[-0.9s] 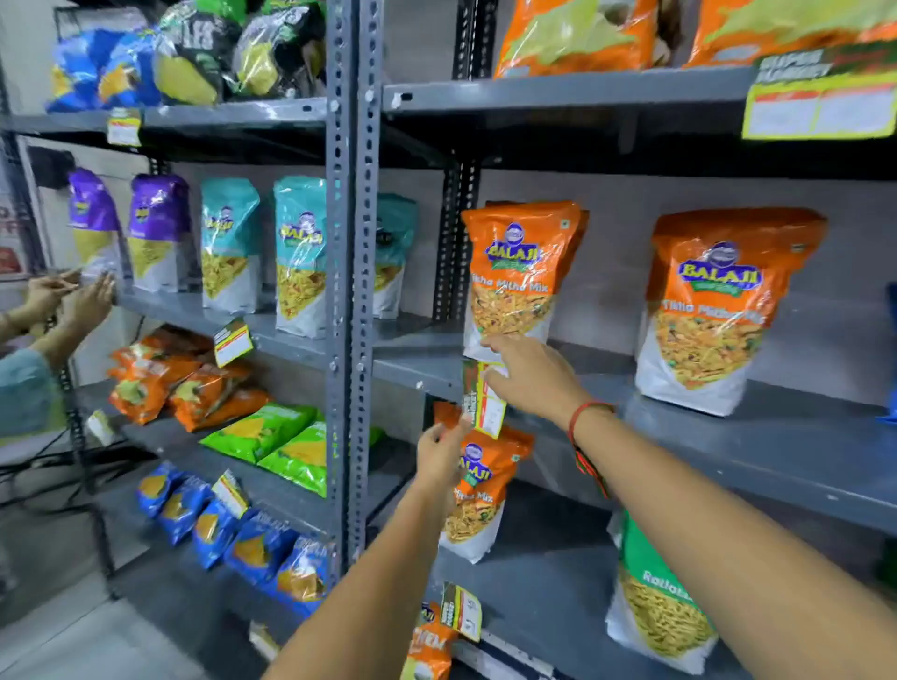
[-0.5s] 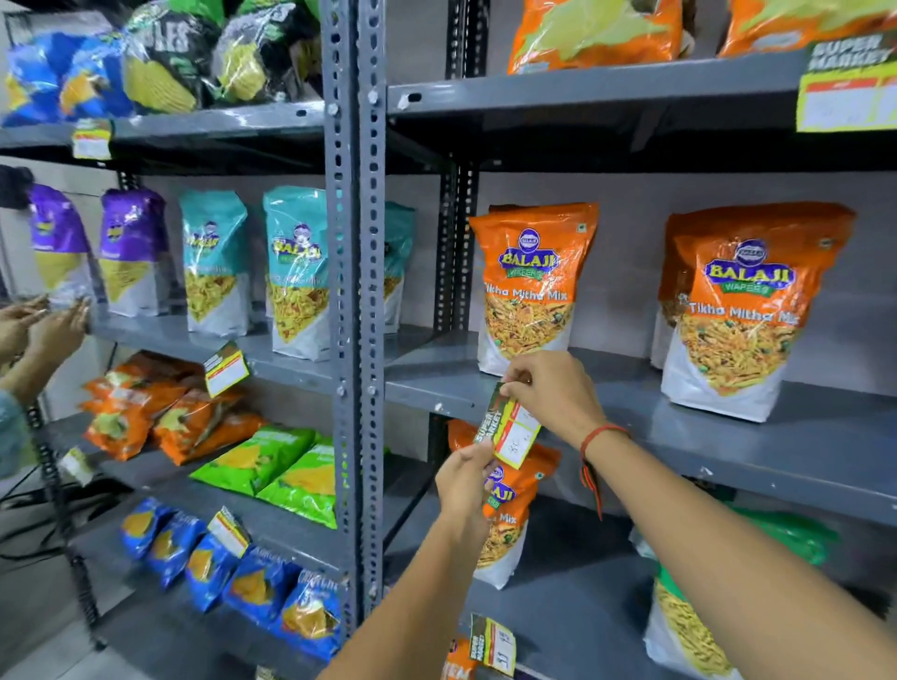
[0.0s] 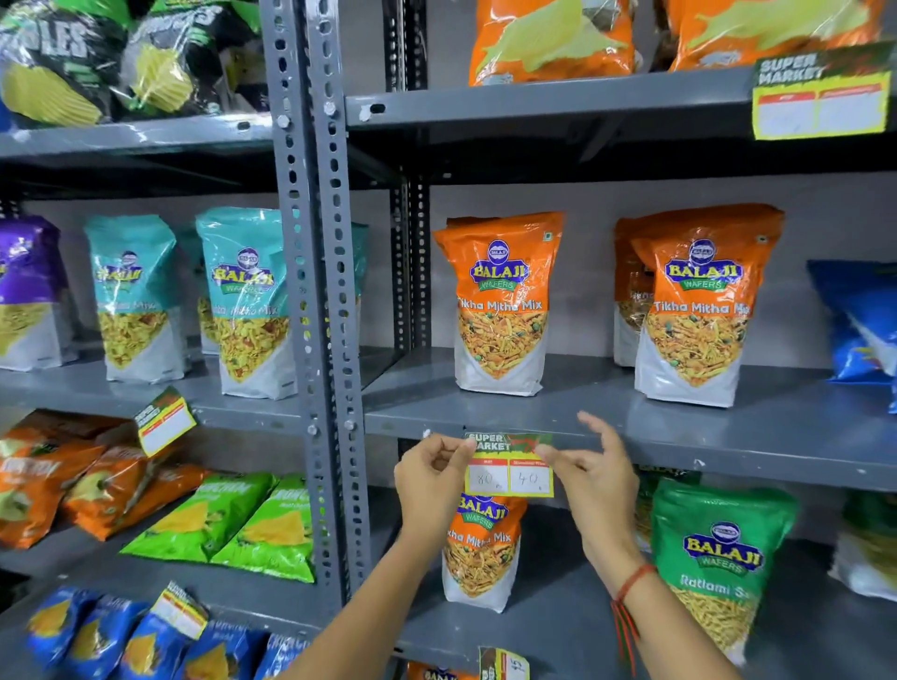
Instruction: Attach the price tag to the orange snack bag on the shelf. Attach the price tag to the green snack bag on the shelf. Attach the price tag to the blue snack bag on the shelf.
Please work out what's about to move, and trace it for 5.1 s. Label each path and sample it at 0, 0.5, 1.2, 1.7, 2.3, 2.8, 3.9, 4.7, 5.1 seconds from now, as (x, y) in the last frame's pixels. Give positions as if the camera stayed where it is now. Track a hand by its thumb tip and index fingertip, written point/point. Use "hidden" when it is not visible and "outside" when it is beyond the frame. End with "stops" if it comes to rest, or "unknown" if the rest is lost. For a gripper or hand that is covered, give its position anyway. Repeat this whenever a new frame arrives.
left hand: (471, 440)/(471, 456) (468, 433)/(466, 448) (546, 382)/(527, 395) outside outside outside outside outside outside
right hand: (536, 447)/(562, 424) (533, 440)/(540, 447) (623, 416)/(637, 440) outside outside outside outside outside outside

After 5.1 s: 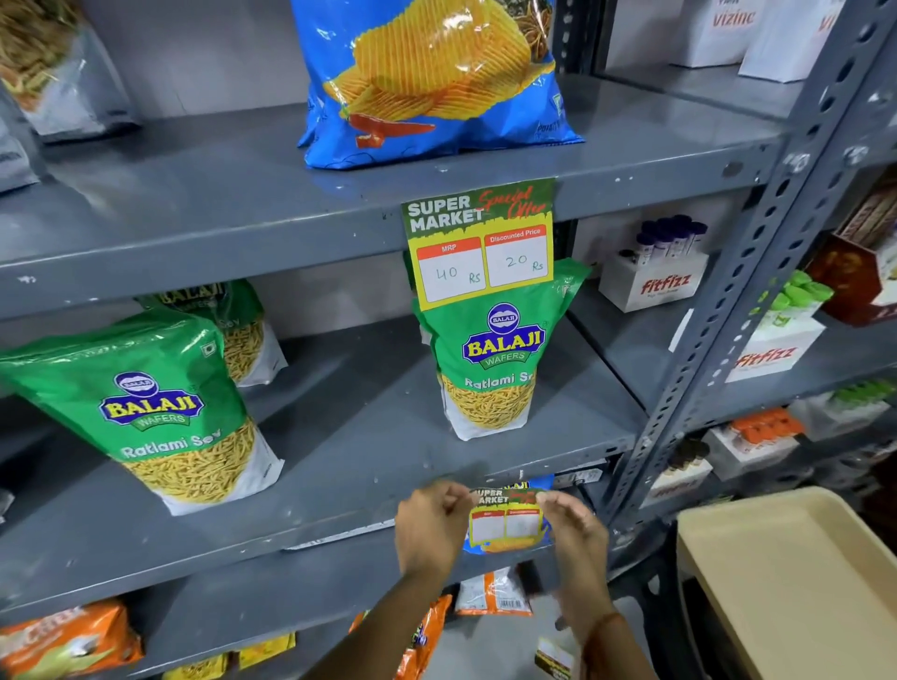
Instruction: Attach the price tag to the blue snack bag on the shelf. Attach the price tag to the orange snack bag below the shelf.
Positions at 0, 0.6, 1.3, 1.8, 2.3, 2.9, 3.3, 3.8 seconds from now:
yellow and green price tag: (506, 517) (503, 495) (477, 509) hidden hidden hidden hidden hidden
left hand: (474, 491)/(471, 498) (470, 481)/(466, 496) (188, 502)/(182, 534) outside outside outside outside outside
right hand: (540, 502)/(539, 501) (537, 474)/(535, 477) (374, 427)/(376, 433) outside outside outside outside outside

